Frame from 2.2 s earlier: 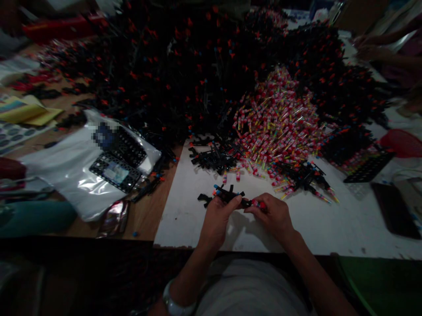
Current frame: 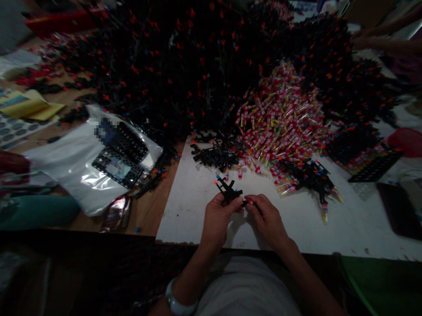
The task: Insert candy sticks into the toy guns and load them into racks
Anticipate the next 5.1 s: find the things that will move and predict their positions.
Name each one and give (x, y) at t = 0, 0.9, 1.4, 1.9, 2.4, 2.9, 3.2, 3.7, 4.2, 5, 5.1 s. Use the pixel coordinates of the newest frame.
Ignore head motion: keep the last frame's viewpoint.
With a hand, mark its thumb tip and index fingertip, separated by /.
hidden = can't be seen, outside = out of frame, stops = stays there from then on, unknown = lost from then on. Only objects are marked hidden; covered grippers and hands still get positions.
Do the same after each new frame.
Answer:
black toy gun: (230, 193) (235, 195) (313, 174) hidden hidden hidden hidden hidden hidden hidden hidden
black toy gun: hidden hidden hidden hidden hidden (217, 176) (216, 175) (225, 183) (224, 180) (226, 187) (227, 187)
pink candy stick: hidden hidden hidden hidden hidden hidden (246, 170) (247, 178) (248, 188) (256, 193) (257, 193)
left hand: (243, 198)/(239, 194) (248, 199)/(243, 195) (235, 176)/(231, 164) (224, 175)/(226, 163) (223, 179)/(224, 166) (217, 184)/(218, 176) (212, 180)/(214, 174) (236, 191)/(234, 186) (231, 184)/(227, 180) (237, 189)/(232, 184) (237, 189)/(233, 185)
right hand: (250, 206)/(245, 199) (247, 209)/(254, 189) (300, 180)/(310, 167) (258, 173)/(255, 171) (238, 169)/(242, 167) (240, 178)/(239, 174) (254, 175)/(243, 171) (249, 183)/(242, 181) (244, 190)/(243, 189) (251, 195)/(249, 194) (252, 194)/(249, 194)

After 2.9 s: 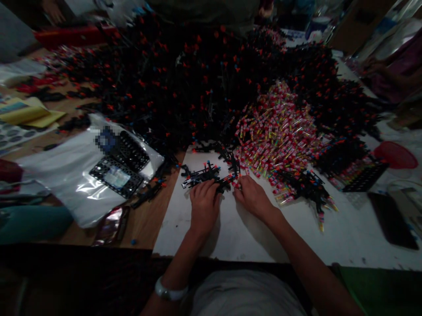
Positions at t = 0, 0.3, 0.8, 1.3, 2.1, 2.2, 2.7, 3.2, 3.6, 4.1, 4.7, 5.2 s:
black toy gun: (219, 184) (218, 184) (228, 192) (227, 189) (229, 196) (230, 196) (230, 197) (231, 199) (231, 198) (289, 178) hidden hidden
black toy gun: (233, 163) (233, 163) (233, 163) (233, 163) (233, 163) (233, 163) (233, 163) (233, 163) (233, 163) (233, 163) (249, 180) (251, 209)
pink candy stick: hidden (247, 179) (248, 187) (250, 197) (257, 202) (258, 202) (257, 204) (256, 210) (256, 215) (304, 198) hidden hidden
pink candy stick: hidden hidden hidden hidden hidden hidden hidden hidden hidden hidden (273, 189) (262, 206)
left hand: (219, 192)/(220, 184) (215, 189)/(216, 182) (239, 199)/(236, 195) (234, 193)/(229, 189) (239, 198)/(234, 193) (240, 198)/(235, 194) (239, 198)/(234, 194) (240, 199)/(235, 196) (242, 198)/(237, 196) (243, 178)/(240, 176) (250, 184)/(254, 179) (250, 211)/(257, 212)
right hand: (241, 187)/(240, 183) (254, 184)/(244, 180) (250, 192)/(243, 190) (246, 199)/(244, 198) (253, 204)/(251, 203) (253, 203)/(251, 203) (254, 205)/(250, 204) (255, 210)/(250, 205) (251, 212)/(251, 207) (291, 195)/(295, 189) (269, 188)/(265, 183) (262, 210)/(251, 201)

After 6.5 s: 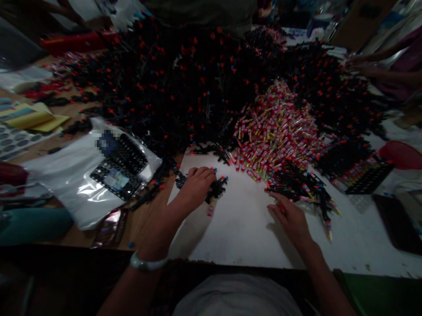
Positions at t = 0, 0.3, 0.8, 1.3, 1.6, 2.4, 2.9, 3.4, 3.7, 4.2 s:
black toy gun: hidden (218, 188) (239, 206) (240, 211) (239, 213) (252, 220) hidden hidden hidden hidden
black toy gun: hidden hidden (220, 188) (220, 188) (220, 188) (220, 188) (224, 187) (228, 191) (230, 197) (230, 197)
pink candy stick: hidden (248, 199) (250, 202) (250, 207) (250, 210) (270, 220) hidden hidden hidden hidden
pink candy stick: hidden hidden hidden hidden hidden hidden (251, 175) (249, 195) (250, 203) (250, 203)
left hand: (210, 186)/(218, 183) (219, 190)/(222, 184) (237, 210)/(243, 206) (238, 214)/(245, 210) (238, 217)/(245, 213) (246, 212)/(251, 207) (228, 192)/(222, 188) (229, 184)/(227, 187) (229, 190)/(227, 193) (229, 189)/(227, 192)
right hand: (270, 206)/(270, 195) (247, 201)/(244, 197) (251, 204)/(243, 196) (252, 207)/(242, 199) (251, 215)/(242, 204) (271, 220)/(269, 212) (250, 177)/(250, 173) (251, 198)/(248, 192) (252, 206)/(246, 200) (251, 207)/(247, 200)

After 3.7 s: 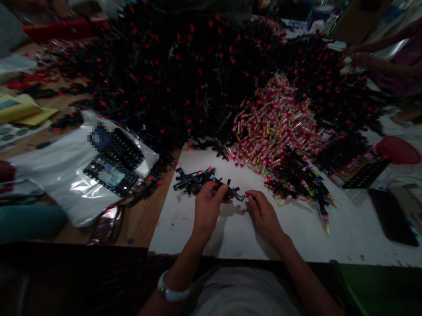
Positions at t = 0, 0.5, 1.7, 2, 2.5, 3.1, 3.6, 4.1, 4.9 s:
black toy gun: hidden hidden (210, 187) (204, 179) (225, 190) (222, 188) (223, 190) (236, 187) hidden
pink candy stick: hidden hidden hidden (239, 166) (241, 194) (244, 198) (243, 201) (256, 200) hidden
left hand: (228, 185)/(226, 188) (228, 184)/(226, 188) (210, 186)/(210, 182) (206, 173)/(204, 176) (236, 193)/(231, 187) (233, 188)/(227, 186) (232, 188)/(226, 187) (245, 185)/(238, 184) (219, 187)/(204, 185)
right hand: (251, 201)/(245, 195) (250, 202)/(246, 195) (238, 172)/(230, 171) (240, 169)/(235, 165) (242, 198)/(240, 194) (245, 201)/(242, 198) (240, 205)/(238, 198) (249, 201)/(255, 195) (242, 192)/(249, 190)

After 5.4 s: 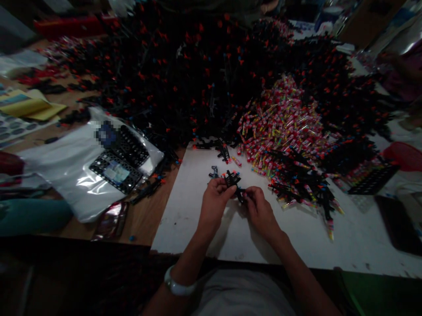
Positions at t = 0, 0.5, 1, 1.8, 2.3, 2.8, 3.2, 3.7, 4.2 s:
black toy gun: (233, 187) (233, 192) (233, 194) (303, 175) hidden hidden hidden hidden hidden
black toy gun: hidden hidden hidden (231, 180) (225, 181) (231, 187) (233, 188) (232, 186) (257, 179)
pink candy stick: (236, 162) (236, 162) (236, 162) (236, 162) (238, 164) (247, 199) (249, 199) (246, 197) (271, 194)
left hand: (236, 187)/(228, 183) (245, 193)/(240, 191) (246, 194)/(240, 191) (233, 185)/(231, 177) (223, 186)/(220, 181) (234, 186)/(229, 186) (235, 186)/(228, 188) (233, 185)/(225, 189) (242, 184)/(238, 185)
right hand: (248, 198)/(246, 193) (257, 203)/(254, 198) (256, 203)/(253, 197) (289, 182)/(297, 171) (239, 170)/(237, 169) (248, 202)/(243, 198) (251, 203)/(245, 199) (242, 205)/(242, 196) (272, 196)/(273, 190)

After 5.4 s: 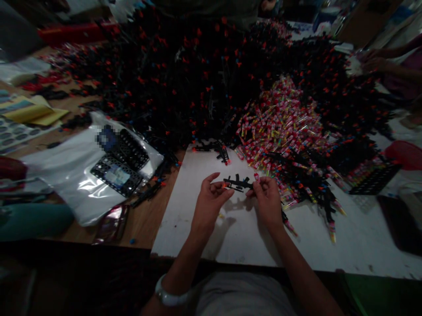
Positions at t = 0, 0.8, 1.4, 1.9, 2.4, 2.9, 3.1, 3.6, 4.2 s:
black toy gun: (238, 183) (224, 190) (225, 190) (229, 189) hidden hidden hidden hidden hidden
black toy gun: (222, 153) (222, 153) (222, 153) (222, 153) (220, 164) (218, 173) (219, 180) (219, 184) (217, 188)
pink candy stick: (257, 179) (248, 197) (246, 197) hidden hidden hidden hidden hidden hidden
left hand: (236, 193)/(225, 176) (231, 189)/(231, 188) (232, 189)/(231, 187) (240, 187)/(241, 190) (233, 169)/(223, 152) (225, 193)/(226, 174) (224, 196)/(227, 178) (225, 198)/(224, 184) (214, 189)/(211, 180)
right hand: (253, 184)/(256, 183) (249, 204)/(245, 200) (249, 204)/(241, 194) (247, 207)/(246, 201) (256, 168)/(252, 157) (240, 178)/(234, 170) (247, 193)/(237, 183) (250, 181)/(244, 173) (252, 189)/(248, 183)

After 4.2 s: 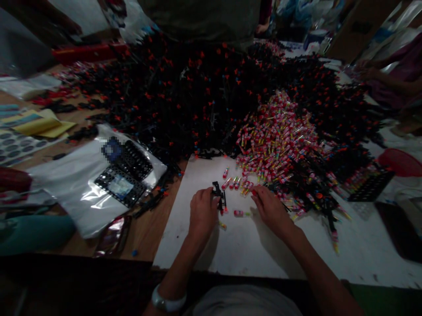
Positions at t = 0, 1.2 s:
black toy gun: (220, 196) (227, 205)
pink candy stick: (254, 192) (252, 209)
left hand: (216, 197)/(214, 188) (235, 204)/(233, 201)
right hand: (254, 197)/(250, 191) (247, 208)/(246, 209)

